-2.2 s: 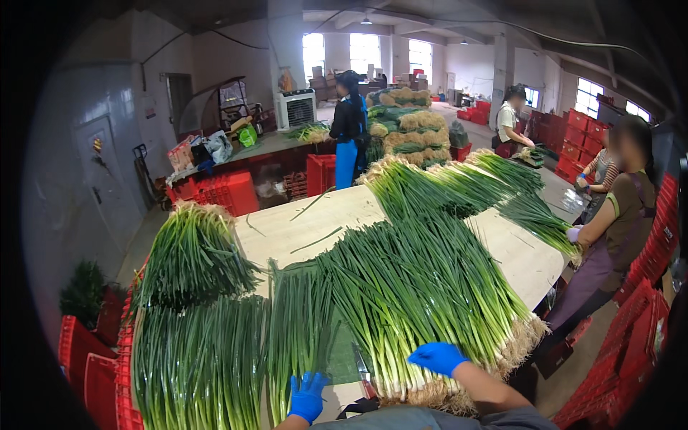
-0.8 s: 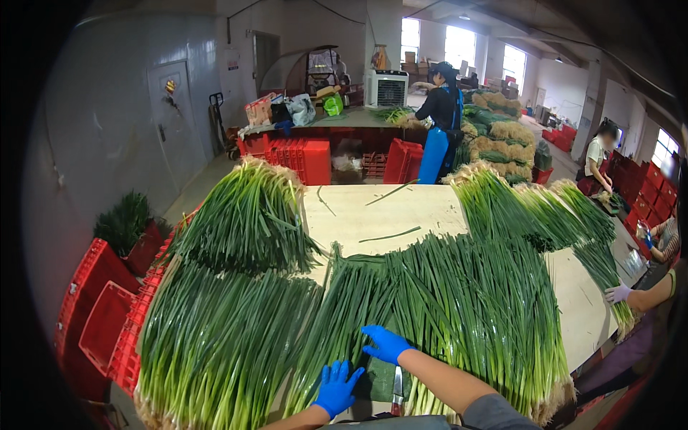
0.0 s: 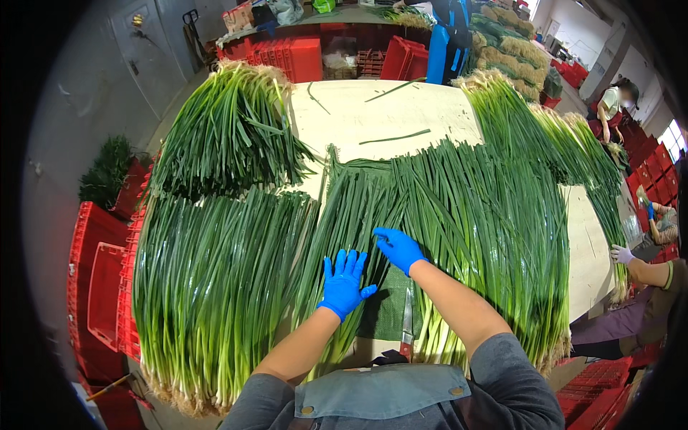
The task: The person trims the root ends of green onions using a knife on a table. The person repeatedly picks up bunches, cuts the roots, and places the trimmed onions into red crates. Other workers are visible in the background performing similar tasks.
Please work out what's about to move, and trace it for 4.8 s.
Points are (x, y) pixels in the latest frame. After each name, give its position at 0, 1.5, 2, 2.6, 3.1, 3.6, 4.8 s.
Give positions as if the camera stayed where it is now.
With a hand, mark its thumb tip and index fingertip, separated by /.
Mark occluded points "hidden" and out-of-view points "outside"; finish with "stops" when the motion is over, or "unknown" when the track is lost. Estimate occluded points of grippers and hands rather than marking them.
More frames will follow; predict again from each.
bunch of green onions: (344, 242) (348, 251) (339, 254) (348, 255) (346, 264) (343, 261) (341, 254)
left hand: (373, 287)/(363, 254) (329, 312)/(303, 281) (317, 356)/(293, 335) (305, 361)/(288, 341) (298, 366)/(287, 344) (304, 358)/(290, 335) (315, 352)/(299, 339)
right hand: (379, 244)/(378, 231) (382, 306)/(376, 305) (338, 343)/(341, 352) (332, 344)/(326, 345) (335, 347)/(338, 346) (331, 354)/(331, 354) (327, 347)/(325, 347)

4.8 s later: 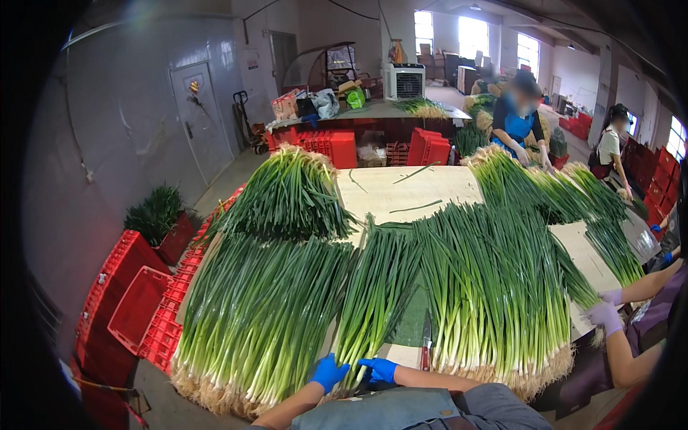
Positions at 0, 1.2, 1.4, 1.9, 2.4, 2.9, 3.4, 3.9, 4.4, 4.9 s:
bunch of green onions: (373, 301) (369, 319) (364, 324) (361, 321) (361, 321) (350, 321) (348, 320) (356, 304) (362, 301) (355, 297)
red-handled knife: (427, 343) (427, 343) (427, 343) (427, 343) (427, 343) (427, 343) (427, 343) (427, 343) (425, 326) (400, 257)
left hand: (348, 366)/(335, 357) (348, 384)/(335, 366) (330, 393)/(322, 376) (324, 398)/(319, 382) (330, 407)/(311, 386) (344, 394)/(347, 373) (332, 396)/(337, 376) (361, 358)/(363, 339) (389, 283)/(384, 250) (384, 271)/(355, 246)
right hand: (358, 362)/(357, 365) (358, 364)/(354, 366) (344, 378)/(337, 380) (329, 382)/(334, 387) (340, 378)/(352, 394) (339, 354)/(354, 370) (407, 372)/(417, 366) (404, 363)/(406, 358) (422, 356)/(427, 350) (410, 268)/(414, 262)

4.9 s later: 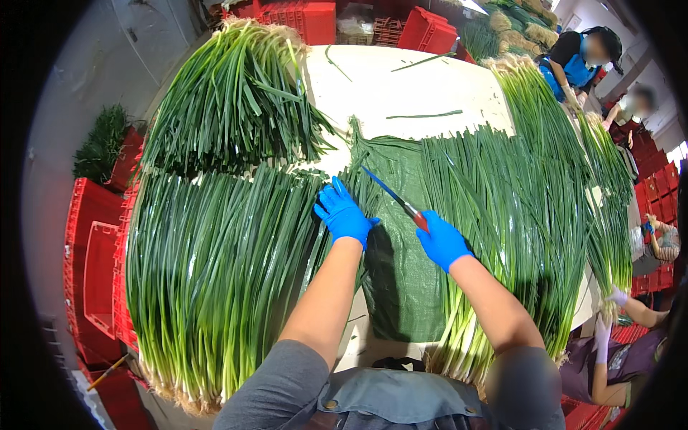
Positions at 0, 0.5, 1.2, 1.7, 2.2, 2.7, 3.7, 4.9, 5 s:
red-handled knife: (402, 202) (375, 194) (361, 194) (401, 209) (419, 201) (405, 186) hidden (411, 194) (407, 195)
left hand: (375, 219)/(331, 179) (371, 215)/(330, 185) (368, 213)/(332, 187) (365, 209)/(333, 186) (369, 212)/(334, 186) (368, 213)/(332, 186) (361, 212)/(331, 186) (381, 239)/(384, 204) (384, 269)/(392, 236)
right hand: (419, 231)/(425, 219) (398, 206)/(398, 200) (383, 205)/(382, 201) (429, 222)/(427, 217) (430, 222)/(432, 195) (367, 192)/(364, 185) (363, 189)/(365, 190) (408, 230)/(419, 197) (408, 234)/(419, 201)

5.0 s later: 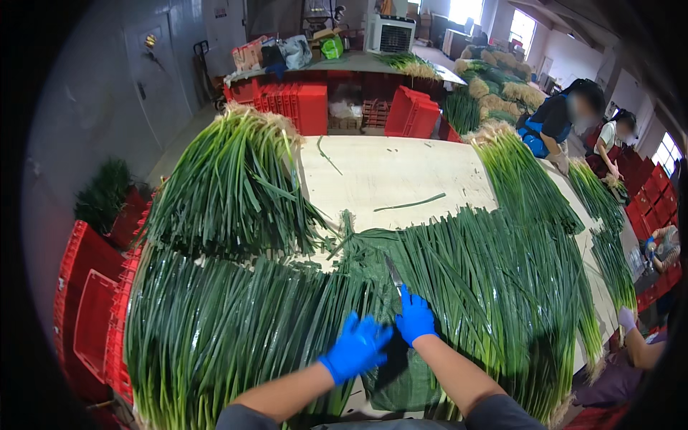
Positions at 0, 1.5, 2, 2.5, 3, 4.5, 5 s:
bunch of green onions: (323, 349) (322, 367) (315, 364) (312, 370) (316, 367) (320, 376) (297, 387)
red-handled knife: (397, 281) (407, 300) stops
left hand: (377, 348)/(384, 319) outside/(274, 420) outside/(281, 418) outside/(271, 415) outside/(268, 411) (310, 425)/(304, 412) outside/(277, 418)
right hand: (400, 316)/(408, 285) (330, 393)/(330, 391) (321, 392)/(325, 389) (312, 404)/(320, 399) (311, 410)/(316, 403) (317, 411)/(313, 409) (287, 422)/(282, 414)

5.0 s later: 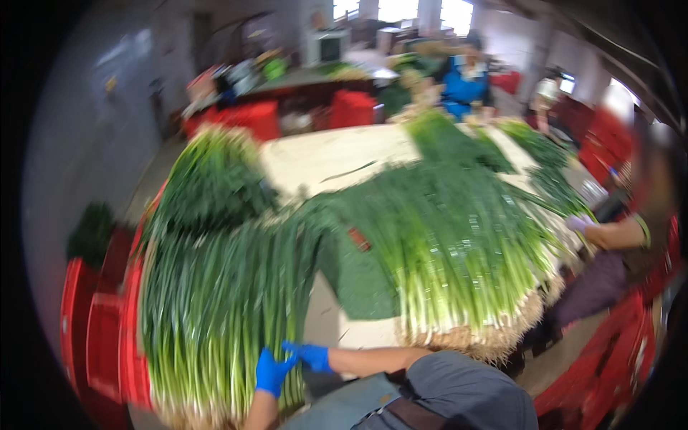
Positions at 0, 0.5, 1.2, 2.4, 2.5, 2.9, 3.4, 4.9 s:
bunch of green onions: (288, 312) (225, 309) stops
left hand: (296, 356)/(277, 347) (231, 343)/(208, 332) (239, 358)/(216, 342) (401, 326)/(388, 307) (400, 328)/(386, 310) (398, 328)/(386, 306) (397, 331)/(391, 306) (424, 311)/(428, 312)
right hand: (284, 343)/(281, 346) (220, 327)/(225, 337) (240, 325)/(248, 330) (491, 302)/(504, 282) (484, 301)/(501, 277) (487, 301)/(516, 276) (487, 295)/(506, 274) (514, 296)/(513, 293)

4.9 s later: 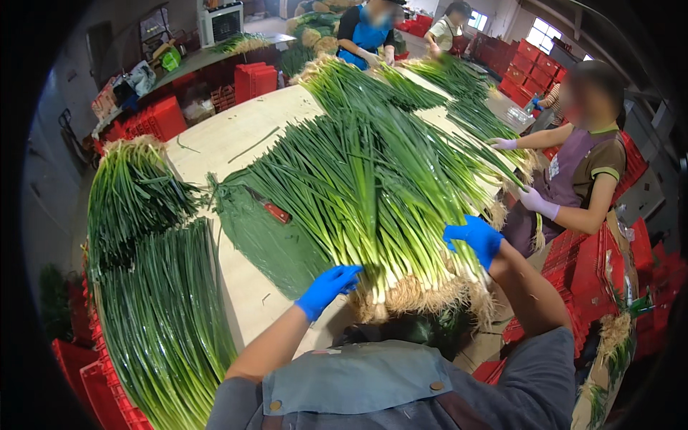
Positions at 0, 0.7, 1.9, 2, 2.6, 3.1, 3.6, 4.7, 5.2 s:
bunch of green onions: (435, 193) (414, 245) (395, 228) (355, 213) (266, 252) (243, 259) (149, 200) (263, 261) (266, 270)
single green onion: hidden hidden hidden hidden (301, 255) (283, 252) (315, 284) (300, 271) (299, 273)
left hand: (356, 272)/(362, 270) (367, 261)/(353, 244) (360, 253)/(379, 237) (308, 230)/(327, 211) (292, 295)/(294, 289) (268, 300)/(273, 289) (161, 216)/(179, 212) (288, 290)/(289, 285) (291, 308)/(271, 286)
right hand: (448, 233)/(446, 229) (419, 301)/(417, 297) (438, 341)/(440, 316) (413, 333)/(411, 311) (291, 317)/(290, 300) (301, 265)/(299, 258) (352, 318)/(354, 314) (306, 310)/(310, 310) (312, 303)/(314, 303)

